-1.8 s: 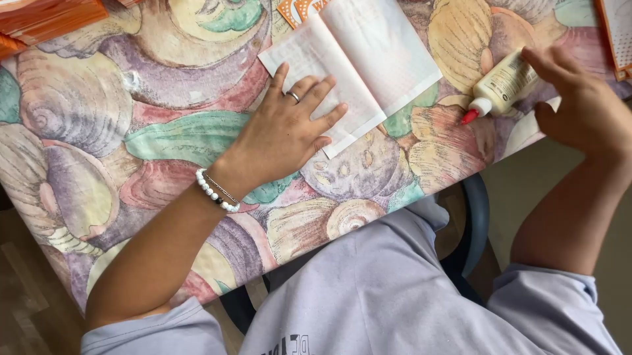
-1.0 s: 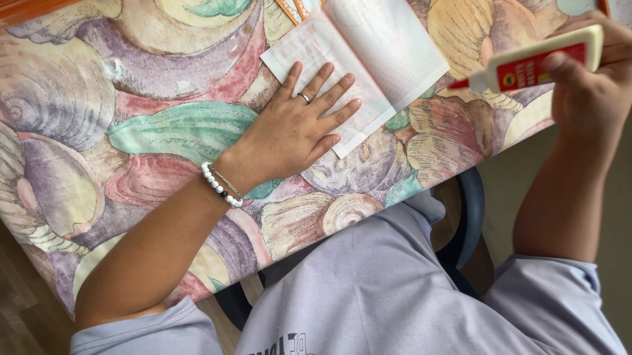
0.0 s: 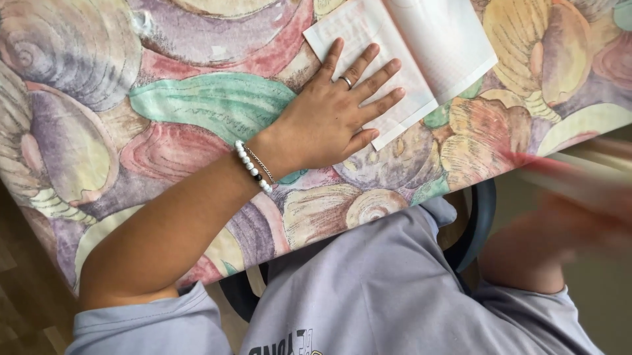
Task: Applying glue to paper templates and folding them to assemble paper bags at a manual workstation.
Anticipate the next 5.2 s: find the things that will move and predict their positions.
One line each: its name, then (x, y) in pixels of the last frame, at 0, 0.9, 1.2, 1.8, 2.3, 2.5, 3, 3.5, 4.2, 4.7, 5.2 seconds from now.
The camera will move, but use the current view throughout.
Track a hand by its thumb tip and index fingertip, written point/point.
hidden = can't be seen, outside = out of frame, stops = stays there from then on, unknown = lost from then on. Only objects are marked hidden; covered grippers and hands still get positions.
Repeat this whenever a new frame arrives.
white glue bottle with red nozzle: (557, 104) (486, 122) (443, 151) (480, 130) (509, 116) (484, 125) (516, 108) (592, 114) (591, 125) (485, 148) (475, 154)
orange and white paper bag template: (400, 56) (400, 56) (400, 56) (400, 56) (400, 56) (400, 56) (400, 56) (398, 79) (438, 79) (437, 64) (437, 64)
left hand: (381, 135)/(405, 92) (381, 137)/(406, 93) (380, 139)/(404, 93) (382, 137)/(406, 92) (384, 136)/(408, 92) (384, 136)/(407, 91) (382, 137)/(406, 92) (386, 122)/(416, 94) (412, 150)/(445, 130) (423, 143)/(446, 108) (414, 142)/(440, 111)

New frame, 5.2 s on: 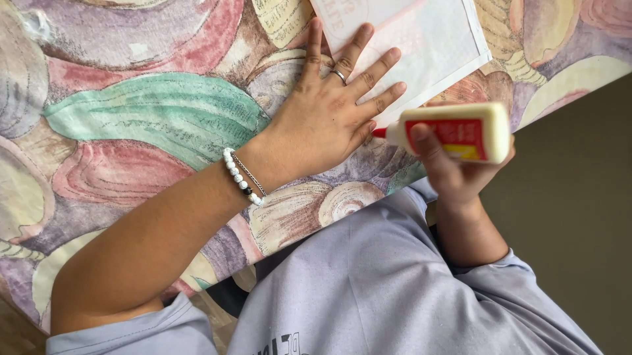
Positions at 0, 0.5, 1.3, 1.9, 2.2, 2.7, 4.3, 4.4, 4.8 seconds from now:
white glue bottle with red nozzle: (449, 133) (452, 133) (531, 86) (541, 84) (556, 76) (591, 55) outside stops
orange and white paper bag template: (397, 35) (397, 35) (397, 35) (397, 35) (397, 35) (397, 35) (446, 153) (420, 171) (403, 144)
left hand: (382, 126)/(408, 87) (381, 126)/(406, 87) (380, 127)/(407, 87) (380, 127)/(407, 87) (381, 126)/(407, 88) (380, 126)/(407, 88) (326, 64)/(285, 83) unknown
right hand: (423, 122)/(458, 118) (426, 123)/(493, 127) (507, 71)/(549, 80) (518, 65)/(560, 76) (537, 57)/(587, 68) (573, 41)/(608, 56) (508, 95)/(506, 100) (486, 115)/(492, 126) (511, 91)/outside

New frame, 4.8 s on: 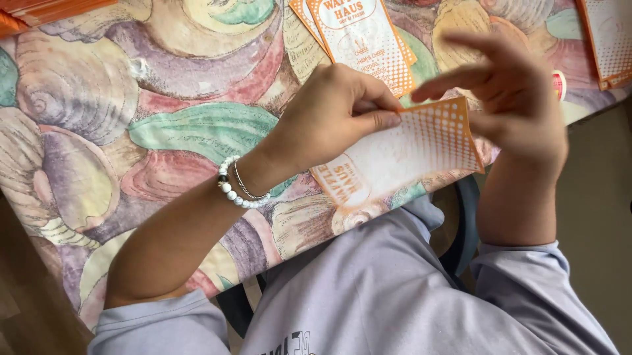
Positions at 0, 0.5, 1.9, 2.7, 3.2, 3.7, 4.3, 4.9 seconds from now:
orange and white paper bag template: (400, 156) (439, 109) (402, 68) (419, 105) (405, 131) (394, 137) (399, 133) (530, 98)
left hand: (400, 121)/(403, 112) (412, 112)/(404, 77) (345, 38)/(345, 15) (378, 68)/(375, 62) (361, 95)/(361, 85) (358, 187)/(366, 138) (367, 186)/(374, 145) (376, 200)/(374, 177)
right hand: (478, 116)/(450, 46) (457, 91)/(554, 6) (418, 118)/(470, 42) (474, 97)/(546, 44) (440, 91)/(449, 70) (376, 143)/(381, 108) (457, 138)/(473, 110) (563, 102)/(582, 102)

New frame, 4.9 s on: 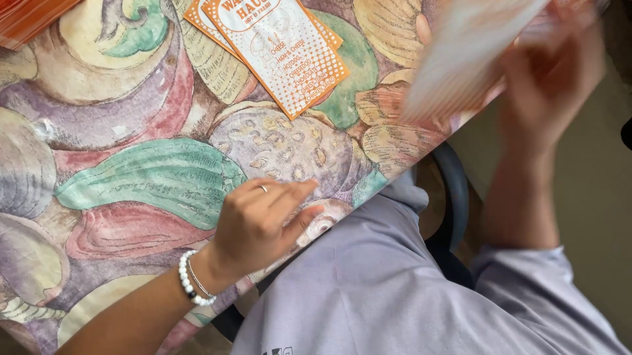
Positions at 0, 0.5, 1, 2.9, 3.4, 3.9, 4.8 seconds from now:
bunch of orange and white paper bags: hidden hidden hidden outside (330, 33) (338, 32) (314, 28)
left hand: (323, 209)/(318, 183) (306, 189)/(310, 168) (296, 174)/(296, 149) (308, 121)/(289, 79) (340, 67)/(332, 61) (326, 60)/(324, 57) (301, 47)/(292, 42)

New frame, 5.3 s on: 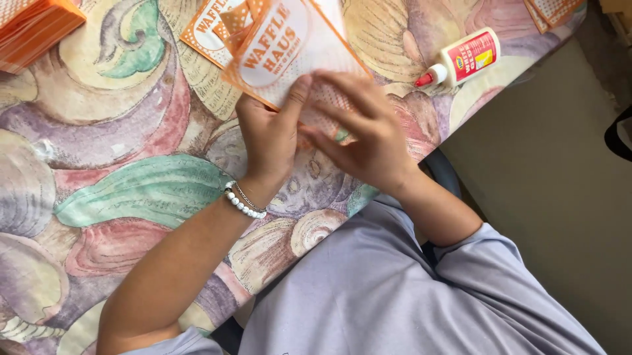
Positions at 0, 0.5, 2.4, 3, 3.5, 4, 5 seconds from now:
bunch of orange and white paper bags: (296, 61) (336, 75) outside hidden hidden outside outside
orange and white paper bag template: (242, 22) (242, 22) (242, 22) (242, 22) (242, 22) (242, 22) (275, 57)
left hand: (312, 81)/(297, 60) (338, 105)/(325, 88) unknown
right hand: (311, 119)/(321, 93) (338, 116)/(361, 55) outside unknown

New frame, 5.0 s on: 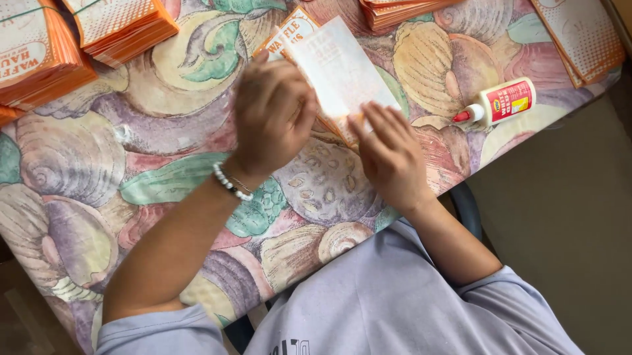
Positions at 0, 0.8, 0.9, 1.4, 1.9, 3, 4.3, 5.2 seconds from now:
white glue bottle with red nozzle: (503, 103) (503, 103) (503, 103) (593, 60) hidden (371, 160) (367, 170) (393, 147)
orange and white paper bag template: (336, 79) (326, 101) (326, 100) (331, 104) (332, 101) (327, 106) stops
left hand: (319, 99)/(304, 95) (324, 152)/(341, 120) (327, 152)/(343, 118) (309, 165)/(330, 134) (330, 153)/(344, 121) (328, 168)/(348, 140) stops
right hand: (361, 138)/(347, 121) (468, 137)/(449, 87) (517, 141)/(494, 84) (565, 85)/(580, 63) unknown

